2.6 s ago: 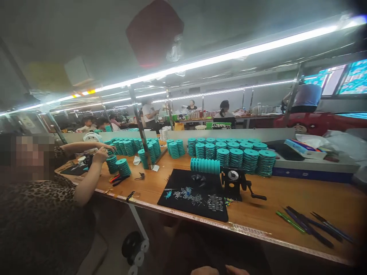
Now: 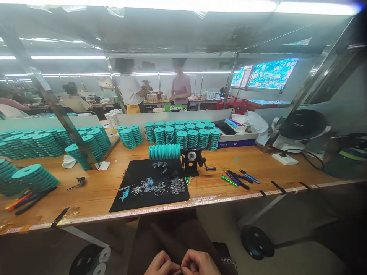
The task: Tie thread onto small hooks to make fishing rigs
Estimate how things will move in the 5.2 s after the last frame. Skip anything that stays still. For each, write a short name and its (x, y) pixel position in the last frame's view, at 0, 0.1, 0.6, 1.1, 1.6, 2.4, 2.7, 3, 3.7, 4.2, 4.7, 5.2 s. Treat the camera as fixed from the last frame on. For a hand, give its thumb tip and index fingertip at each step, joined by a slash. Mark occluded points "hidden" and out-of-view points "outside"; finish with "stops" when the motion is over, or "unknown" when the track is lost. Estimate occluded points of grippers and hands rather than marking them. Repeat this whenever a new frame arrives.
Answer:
small dark bundle of rig pieces: hidden hidden hidden (170, 195) (183, 212) (173, 208) (172, 210) (174, 208) (177, 207) (177, 206) (178, 207) (174, 207)
thin fishing thread: hidden hidden hidden (200, 239) (189, 226) (179, 205) (180, 205) (180, 208) (182, 203) (182, 201) (182, 205) (185, 199)

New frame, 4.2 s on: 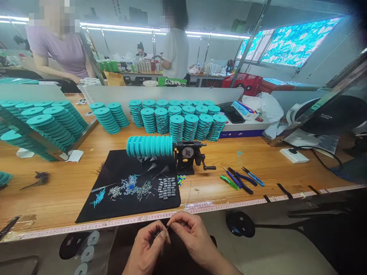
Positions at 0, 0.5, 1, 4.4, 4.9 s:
small dark bundle of rig pieces: (160, 232) (162, 230) (157, 231) (124, 235) (140, 239)
thin fishing thread: (168, 225) (168, 228) (174, 216) hidden (175, 239)
left hand: (169, 229)/(167, 245) (173, 229)/(170, 246) (169, 227)/(169, 233) (141, 225)/(142, 227) (158, 232)/(158, 225)
right hand: (171, 223)/(167, 228) (166, 231)/(169, 234) (174, 216)/(174, 222) unknown

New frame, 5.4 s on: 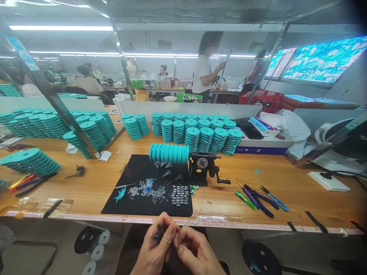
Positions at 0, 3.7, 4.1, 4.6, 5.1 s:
small dark bundle of rig pieces: (159, 234) hidden (150, 228) (164, 232) (169, 234)
thin fishing thread: (177, 243) (147, 237) (165, 225) (175, 222) (175, 231)
right hand: (175, 243)/(178, 250) (148, 238)/(148, 242) (165, 223)/(167, 232) (177, 222)/(177, 229) (176, 235)/(176, 242)

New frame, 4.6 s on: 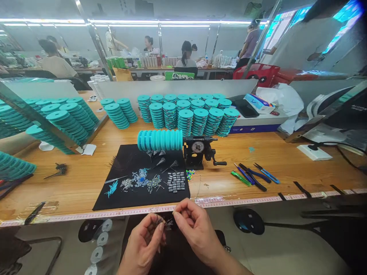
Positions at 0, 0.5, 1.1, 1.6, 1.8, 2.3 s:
small dark bundle of rig pieces: (162, 223) (168, 225) (169, 232) (168, 233) (172, 231) (167, 230)
thin fishing thread: (173, 212) (173, 221) (174, 221) (174, 230) (176, 222) (179, 216)
left hand: (165, 221)/(164, 230) (171, 223)/(170, 232) (174, 227)/(167, 241) (178, 230)/(173, 245) (179, 229)/(178, 244) (177, 229)/(174, 233)
right hand: (175, 212)/(176, 219) (175, 224)/(176, 231) (176, 220)/(174, 225) (174, 227)/(174, 232) (179, 219)/(178, 226) (180, 214)/(180, 222)

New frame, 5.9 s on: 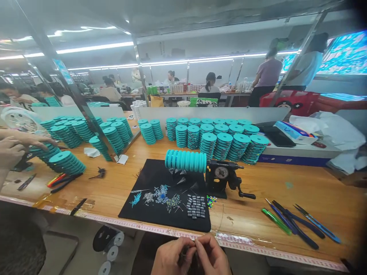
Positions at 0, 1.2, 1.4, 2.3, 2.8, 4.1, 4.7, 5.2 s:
small dark bundle of rig pieces: (185, 251) (178, 256) (178, 257) (177, 258) (179, 260) (181, 263) stops
thin fishing thread: (196, 241) (198, 256) (198, 256) (200, 259) (200, 261) (202, 266) stops
left hand: (191, 248)/(196, 251) (195, 251)/(191, 261) (195, 253)/(192, 262) (192, 257)/(191, 263) (195, 258)/(193, 267) (198, 263)/(197, 270) stops
right hand: (197, 242)/(195, 248) (201, 262)/(203, 270) (202, 262)/(205, 272) (202, 263)/(204, 273) (203, 268)/outside outside stops

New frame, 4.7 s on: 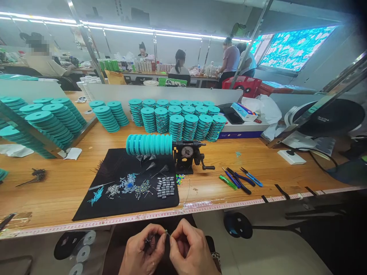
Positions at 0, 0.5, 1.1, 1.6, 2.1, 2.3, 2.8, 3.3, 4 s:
small dark bundle of rig pieces: (149, 241) (150, 241) (154, 247) (139, 234) (153, 225) (156, 227) (160, 227) (159, 231) (155, 234)
thin fishing thread: (169, 235) (170, 236) (169, 232) (182, 242) (173, 230) (178, 222) (168, 222) (165, 224) (161, 223)
left hand: (164, 235)/(164, 240) (163, 235)/(164, 240) (164, 240)/(168, 238) (155, 228)/(154, 232) (160, 237)/(166, 214) (159, 228)/(158, 207) (159, 231)/(156, 223) (161, 232)/(159, 239) (159, 230)/(155, 246)
right hand: (173, 242)/(176, 248) (173, 243)/(176, 247) (172, 235)/(169, 239) (185, 242)/(179, 239) (174, 228)/(175, 236) (177, 220)/(180, 228) (169, 223)/(170, 229) (167, 225)/(165, 230) (166, 223)/(160, 227)

